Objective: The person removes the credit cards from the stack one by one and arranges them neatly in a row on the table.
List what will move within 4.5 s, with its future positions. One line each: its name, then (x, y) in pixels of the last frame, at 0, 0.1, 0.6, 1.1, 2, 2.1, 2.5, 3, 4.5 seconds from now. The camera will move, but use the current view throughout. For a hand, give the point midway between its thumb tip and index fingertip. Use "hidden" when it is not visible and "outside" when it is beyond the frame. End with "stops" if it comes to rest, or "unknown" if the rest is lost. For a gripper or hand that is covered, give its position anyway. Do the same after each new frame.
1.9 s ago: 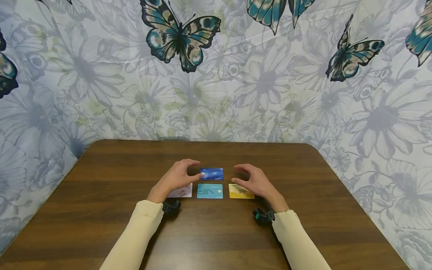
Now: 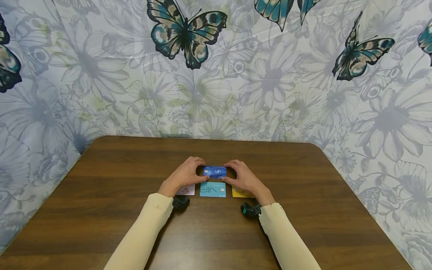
dark blue VIP card: (215, 173) (215, 172) (215, 173) (215, 173) (215, 172) (215, 172) (214, 172) (212, 175) (202, 182)
left hand: (206, 172) (206, 172) (206, 173) (206, 172) (206, 172) (206, 172) (205, 172) (203, 175) (191, 182)
right hand: (223, 174) (223, 173) (223, 174) (223, 174) (223, 174) (223, 173) (223, 174) (221, 177) (210, 185)

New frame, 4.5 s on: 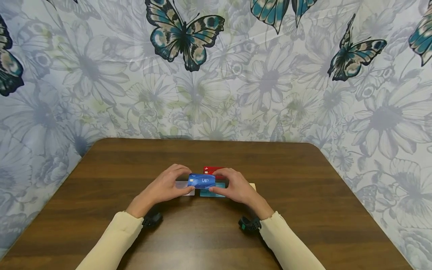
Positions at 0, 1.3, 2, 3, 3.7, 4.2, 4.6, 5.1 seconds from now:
dark blue VIP card: (202, 181) (191, 192) (183, 201) (180, 207) stops
left hand: (192, 182) (179, 194) (172, 202) (169, 210) (169, 211) (168, 211) (168, 211) (178, 195)
right hand: (210, 184) (199, 195) (191, 202) (189, 209) (189, 211) (189, 211) (189, 211) (195, 198)

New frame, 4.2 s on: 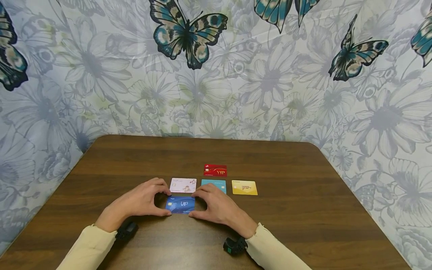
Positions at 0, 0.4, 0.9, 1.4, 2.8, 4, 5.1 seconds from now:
left hand: (169, 207) (169, 207) (179, 191) (194, 177) (204, 170) stops
right hand: (189, 207) (189, 207) (196, 195) (211, 179) (225, 171) stops

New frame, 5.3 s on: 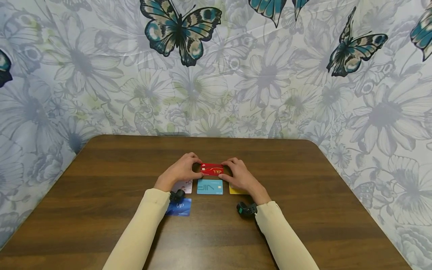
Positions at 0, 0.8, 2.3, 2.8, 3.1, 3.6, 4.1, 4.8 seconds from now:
red VIP card: (212, 170) (213, 169) (212, 169) (213, 170) (213, 172) (212, 176) (213, 179) (210, 194)
left hand: (201, 171) (201, 171) (201, 172) (202, 172) (201, 174) (200, 179) (200, 182) (196, 197)
right hand: (220, 171) (221, 171) (221, 171) (223, 173) (222, 174) (222, 178) (223, 182) (219, 197)

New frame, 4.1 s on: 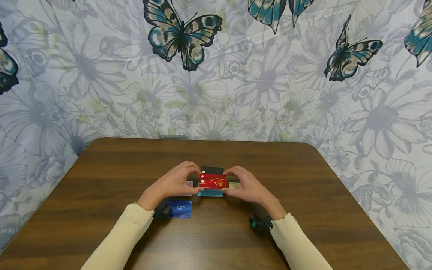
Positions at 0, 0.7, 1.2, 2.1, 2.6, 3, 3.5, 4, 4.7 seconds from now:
red VIP card: (213, 181) (211, 196) (212, 200) (210, 205) stops
left hand: (201, 184) (197, 199) (199, 204) (198, 209) (198, 210) (198, 211) (199, 209) (199, 199) (199, 183)
right hand: (223, 184) (220, 199) (221, 203) (220, 209) (220, 210) (220, 211) (220, 210) (222, 204) (224, 189)

